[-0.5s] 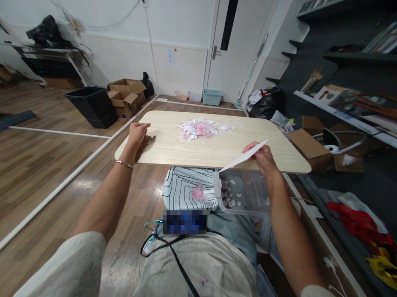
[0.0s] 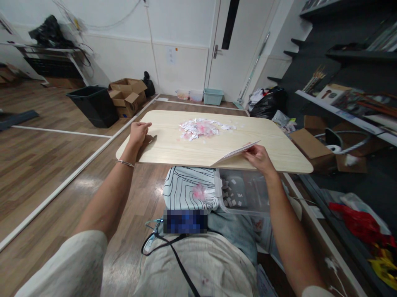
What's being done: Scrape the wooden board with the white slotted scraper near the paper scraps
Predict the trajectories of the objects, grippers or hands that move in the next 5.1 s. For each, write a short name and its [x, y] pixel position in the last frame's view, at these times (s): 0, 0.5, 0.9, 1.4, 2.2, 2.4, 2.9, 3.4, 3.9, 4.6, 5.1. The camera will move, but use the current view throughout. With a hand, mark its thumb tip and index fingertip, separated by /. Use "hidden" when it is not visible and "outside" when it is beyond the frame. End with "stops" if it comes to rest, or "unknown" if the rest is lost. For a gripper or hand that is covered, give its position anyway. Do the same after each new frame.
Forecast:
white slotted scraper: [235, 153] [233, 148] [231, 147] [230, 147] [230, 146] [230, 146] [230, 146] [230, 146] [234, 144] [231, 147] [228, 148]
right hand: [239, 152]/[243, 152] [238, 149]/[241, 150] [235, 148]/[239, 150] [234, 148]/[237, 148] [235, 148]/[237, 148] [235, 148]/[237, 147] [234, 148]/[237, 147] [235, 148]/[237, 147] [238, 147]/[240, 149] [234, 150]/[237, 150] [235, 150]/[233, 147]

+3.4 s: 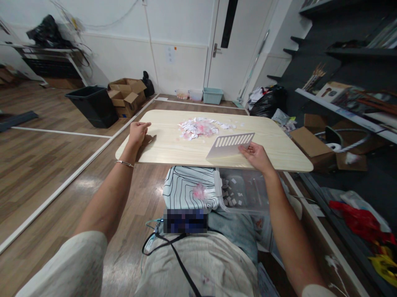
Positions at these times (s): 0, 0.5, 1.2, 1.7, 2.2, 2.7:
white slotted scraper: [230, 145] [233, 143] [231, 147] [227, 147] [228, 148] [219, 144]
right hand: [234, 147]/[237, 146] [237, 146]/[240, 148] [234, 149]/[237, 149] [235, 150]/[233, 146] [239, 153]/[233, 147] [231, 148]/[223, 143]

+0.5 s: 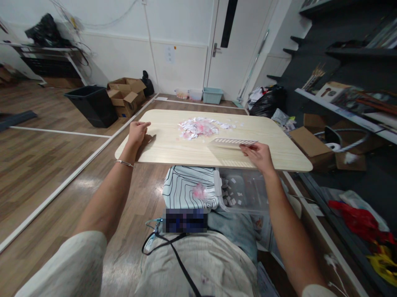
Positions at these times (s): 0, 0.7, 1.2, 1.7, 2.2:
white slotted scraper: [233, 143] [231, 146] [227, 147] [228, 148] [219, 143]
right hand: [237, 145]/[240, 148] [234, 148]/[236, 149] [235, 149]/[233, 146] [238, 153]/[232, 146] [230, 148]/[223, 143]

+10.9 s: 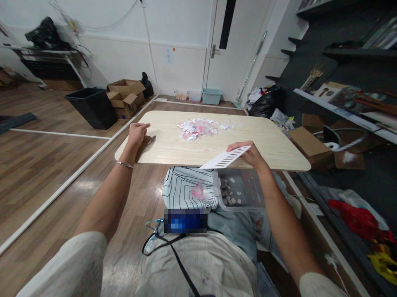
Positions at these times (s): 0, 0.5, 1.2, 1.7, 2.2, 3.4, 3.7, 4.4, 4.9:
white slotted scraper: [225, 158] [228, 161] [224, 154] [224, 161] [228, 165] [234, 151] [234, 149] [225, 156] [226, 154]
right hand: [231, 151]/[229, 154] [240, 153]/[231, 156] [231, 151]/[227, 151] [233, 156]/[228, 156] [235, 156]/[230, 158] [243, 146]/[241, 147] [243, 144]/[239, 145] [229, 152]/[231, 153] [231, 149]/[230, 150]

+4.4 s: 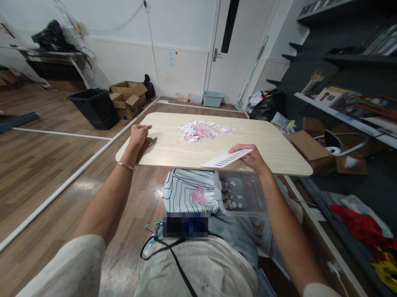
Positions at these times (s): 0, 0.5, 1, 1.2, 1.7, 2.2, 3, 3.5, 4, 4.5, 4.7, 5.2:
white slotted scraper: [226, 159] [227, 157] [226, 158] [225, 160] [224, 167] [224, 168] [224, 158] [226, 143] [225, 150] [231, 147] [229, 148] [227, 150]
right hand: [230, 155]/[232, 157] [232, 152]/[231, 153] [230, 154]/[230, 154] [230, 157]/[229, 157] [232, 160]/[226, 160] [232, 161]/[226, 161] [229, 157]/[227, 157] [234, 147]/[242, 158] [229, 152]/[239, 157] [237, 146]/[236, 146] [235, 148]/[234, 147] [232, 149]/[233, 150]

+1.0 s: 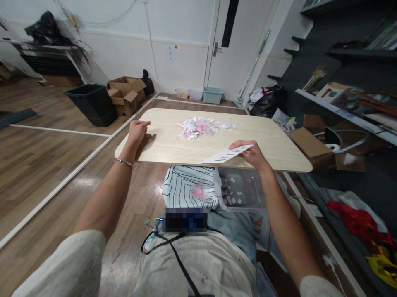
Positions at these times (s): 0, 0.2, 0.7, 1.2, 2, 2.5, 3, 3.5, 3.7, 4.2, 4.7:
white slotted scraper: [226, 154] [225, 157] [224, 164] [224, 165] [225, 154] [227, 140] [225, 146] [232, 144] [229, 144] [228, 146] [230, 143]
right hand: [230, 150]/[230, 151] [231, 153]/[229, 153] [232, 156]/[226, 157] [233, 157]/[226, 158] [229, 153]/[227, 154] [235, 143]/[243, 154] [230, 149]/[239, 154] [237, 142]/[236, 143] [236, 144]/[234, 143] [233, 146]/[233, 146] [237, 144]/[237, 144]

